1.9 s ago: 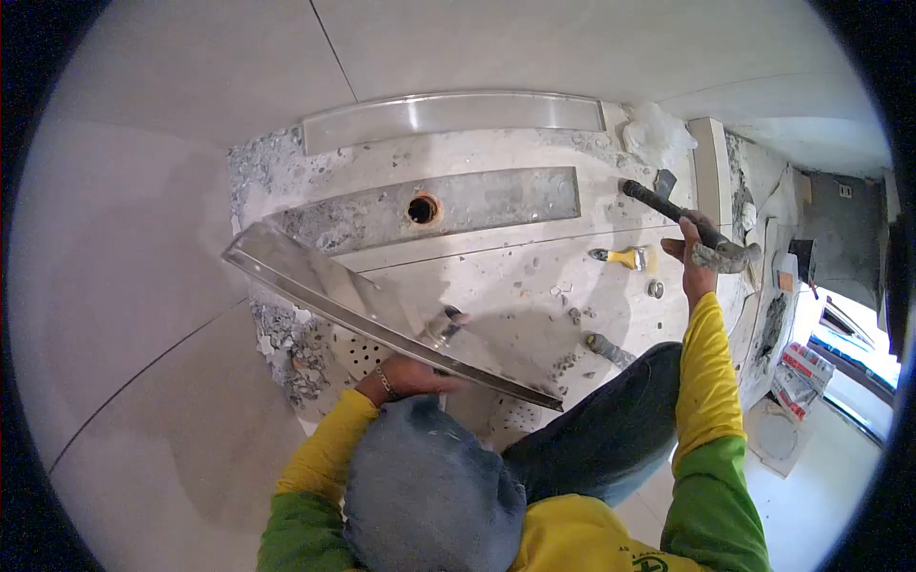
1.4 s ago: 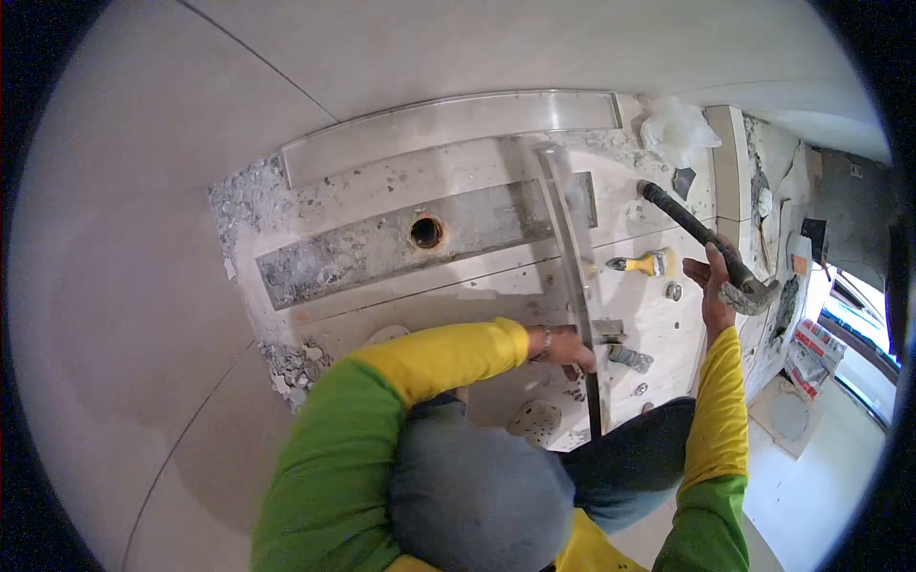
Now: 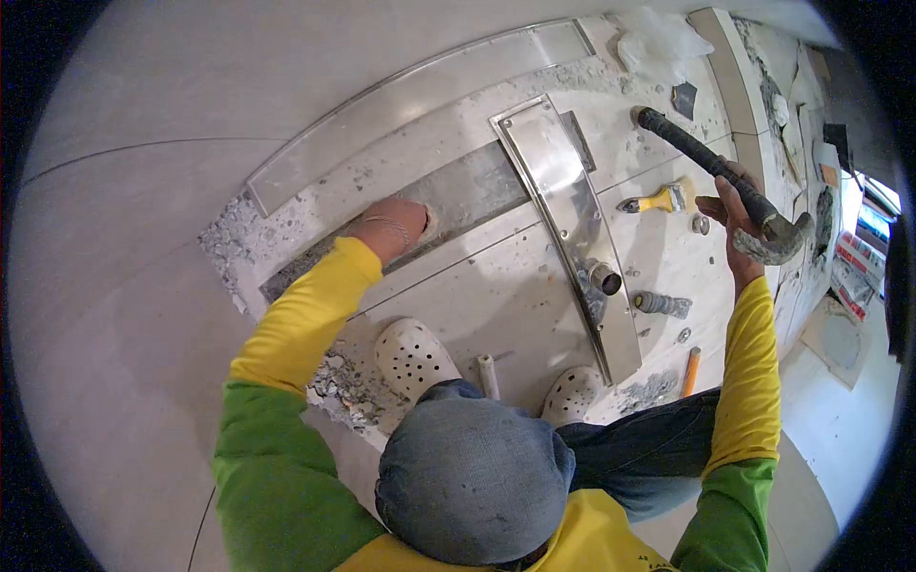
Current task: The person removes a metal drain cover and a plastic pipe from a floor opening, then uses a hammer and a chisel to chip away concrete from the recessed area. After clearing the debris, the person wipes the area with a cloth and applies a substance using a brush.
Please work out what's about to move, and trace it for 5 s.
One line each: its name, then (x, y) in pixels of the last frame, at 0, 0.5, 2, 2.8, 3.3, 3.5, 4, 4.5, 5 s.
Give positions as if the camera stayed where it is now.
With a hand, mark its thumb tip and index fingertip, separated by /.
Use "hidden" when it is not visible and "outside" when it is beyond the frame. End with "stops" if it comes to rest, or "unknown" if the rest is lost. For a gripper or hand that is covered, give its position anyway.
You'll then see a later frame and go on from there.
steel linear drain body with outlet pipe: (570, 233) (570, 233) (570, 233) (570, 233) (570, 233) (570, 233) (581, 247) (682, 353) (753, 384)
claw hammer with black handle: (723, 174) (720, 171) (728, 153) (734, 144) (691, 220) (698, 240) (735, 343) stops
left hand: (408, 227)/(410, 224) (418, 218)/(417, 222) (419, 228)/(421, 216) (405, 332)/(397, 299) (393, 399)/(382, 377) (375, 430)/(355, 406) unknown
right hand: (722, 178)/(725, 162) (723, 178)/(727, 163) (732, 153)/(735, 140) (715, 112)/(718, 105) (679, 210)/(686, 211) (678, 224)/(692, 220) (609, 291)/(624, 263) (760, 432)/(782, 377) (840, 468)/(849, 457)

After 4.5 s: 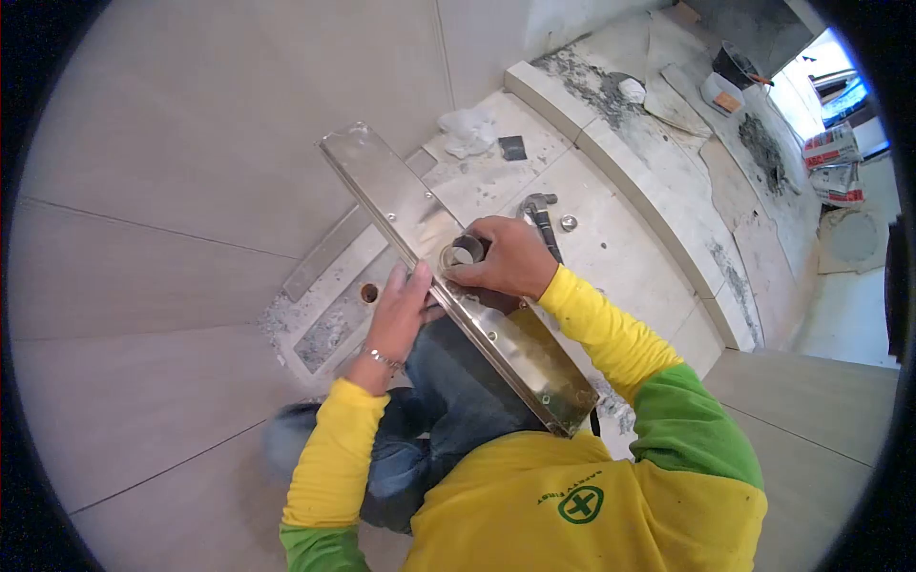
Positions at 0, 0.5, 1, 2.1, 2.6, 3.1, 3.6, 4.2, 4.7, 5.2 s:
steel linear drain body with outlet pipe: (451, 275) (441, 250) (434, 265) (440, 285) (447, 294) (385, 289) (462, 263) (510, 296) (493, 304) (493, 304)
left hand: (424, 260)/(429, 255) (416, 227)/(420, 207) (417, 234)/(416, 217) (418, 250)/(413, 254) (418, 258)/(407, 268) (434, 319)/(417, 308) (422, 398)/(363, 330) (353, 336)/(348, 322) (356, 341)/(352, 337) (368, 381)/(369, 377)
right hand: (460, 268)/(470, 236) (458, 219)/(453, 208) (463, 216)/(447, 213) (456, 242)/(453, 235) (460, 226)/(451, 237) (436, 278)/(447, 270) (501, 276)/(518, 267) (544, 338)/(549, 329) (509, 267)/(524, 250) (485, 123)/(497, 107)

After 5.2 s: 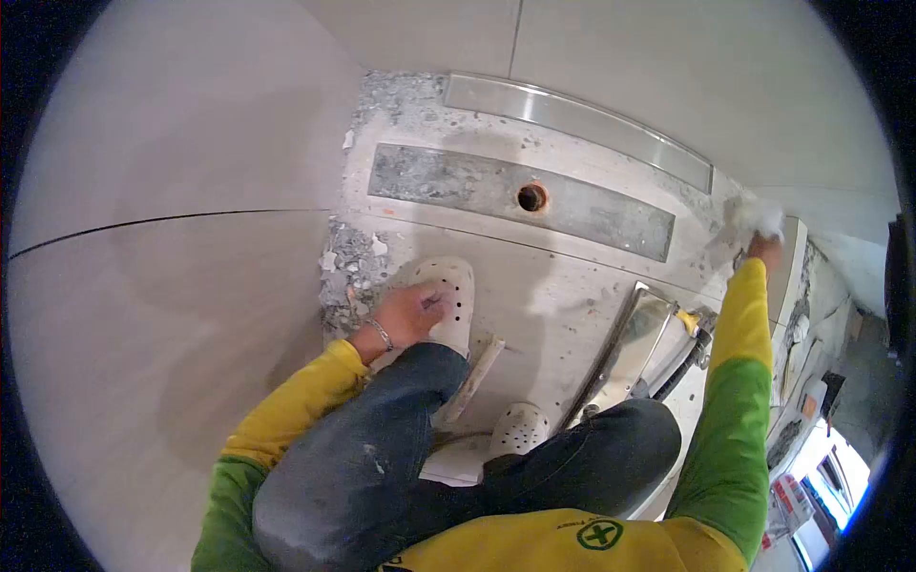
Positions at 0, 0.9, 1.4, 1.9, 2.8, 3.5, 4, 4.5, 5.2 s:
claw hammer with black handle: (684, 365) (684, 365) (684, 365) (693, 367) (713, 334) (701, 235) (514, 283) (465, 260) (473, 258)
crumpled white plastic bag: (753, 220) (540, 196) (547, 190) (537, 180) (536, 196) stops
white stick-handled chisel: (477, 378) (477, 378) (477, 378) (477, 378) (477, 378) (467, 212) (349, 275) (384, 201) (405, 186)
left hand: (448, 304)/(446, 292) (533, 201)/(535, 190) (548, 203)/(548, 195) (544, 193)/(547, 185) (528, 333)/(499, 318) (409, 138)/(423, 139) (335, 213)/(346, 227) (391, 218)/(379, 219) (400, 186)/(389, 184)
right hand: (754, 225)/(770, 230) (661, 260)/(683, 227) (710, 354)/(716, 356) (679, 352)/(683, 354) (699, 311)/(701, 320) (720, 194)/(679, 205) (514, 236)/(501, 269) (465, 214)/(450, 244) (489, 224)/(463, 247)

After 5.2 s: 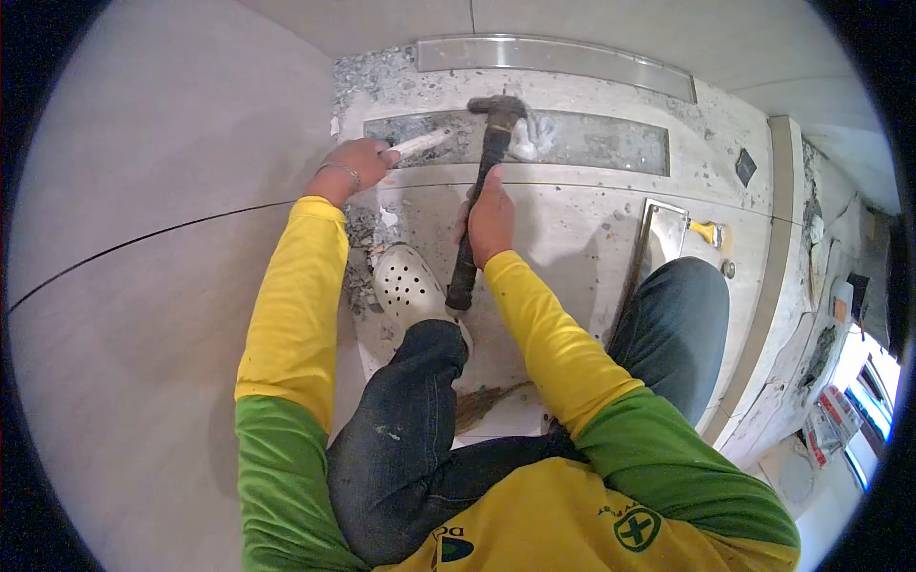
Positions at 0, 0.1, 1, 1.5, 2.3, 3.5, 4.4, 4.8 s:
claw hammer with black handle: (482, 194) (486, 190) (474, 212) (491, 200) (470, 195) (477, 215) (487, 206) (468, 216)
right hand: (490, 166)/(470, 195) (499, 166)/(472, 193) (483, 177)/(468, 207) (485, 169)/(476, 202) (475, 164)/(458, 199) (461, 189)/(484, 195) (504, 179)/(476, 206) (461, 176)/(459, 213)

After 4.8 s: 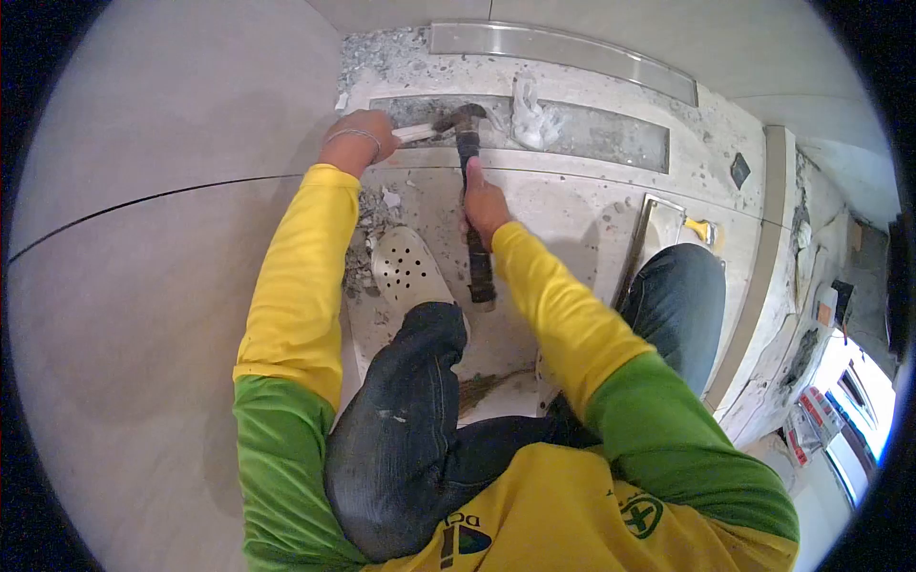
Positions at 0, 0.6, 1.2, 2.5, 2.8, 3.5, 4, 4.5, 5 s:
claw hammer with black handle: (474, 200) (479, 172) (489, 170) (496, 190) (500, 180) (479, 170) (503, 161) (502, 155) (503, 166)
white stick-handled chisel: (401, 136) (396, 129) (410, 136) (399, 141) (388, 132) (407, 141) (406, 133) (420, 128) (427, 122)
left hand: (396, 139)/(380, 134) (389, 134)/(371, 132) (411, 137)/(392, 142) (391, 143)/(376, 147) (386, 130)/(372, 144) (396, 155)/(397, 134) (407, 122)/(395, 140) (421, 121)/(396, 146) (433, 110)/(400, 137)
right hand: (470, 159)/(464, 197) (489, 128)/(465, 170) (497, 133)/(477, 169) (514, 165)/(483, 187) (506, 144)/(489, 179) (473, 134)/(485, 150) (506, 131)/(493, 166) (517, 129)/(496, 155) (492, 129)/(490, 168)

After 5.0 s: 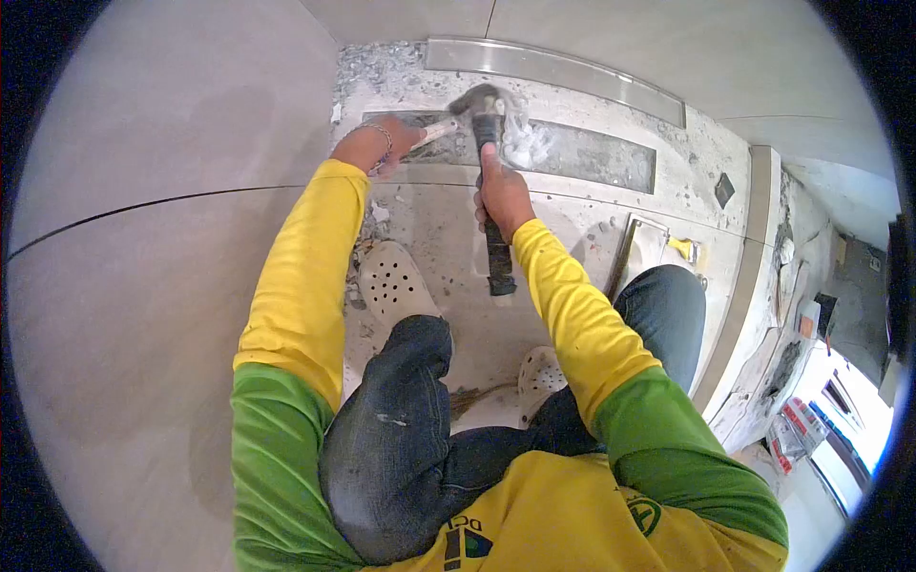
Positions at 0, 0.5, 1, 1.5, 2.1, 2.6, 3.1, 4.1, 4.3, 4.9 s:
claw hammer with black handle: (492, 186) (489, 193) (496, 164) (468, 208) (481, 208) (467, 203) (453, 231) (475, 192) (486, 190) (506, 172)
white stick-handled chisel: (419, 139) (414, 146) (407, 139) (415, 148) (411, 157) (413, 153) (415, 170) (394, 166) (392, 166) (380, 163)
left hand: (426, 127)/(392, 152) (421, 137)/(387, 157) (412, 129)/(383, 154) (415, 144)/(389, 161) (410, 156)/(401, 160) (413, 152)/(391, 164) (414, 176)/(398, 187) (394, 159)/(370, 178) (391, 167)/(367, 178) (391, 142)/(370, 172)
right hand: (484, 148)/(480, 187) (502, 163)/(477, 191) (512, 130)/(485, 164) (467, 171)/(462, 201) (497, 175)/(470, 209) (474, 165)/(459, 196) (465, 185)/(447, 217) (473, 157)/(468, 184) (474, 165)/(474, 197) (525, 140)/(493, 175)

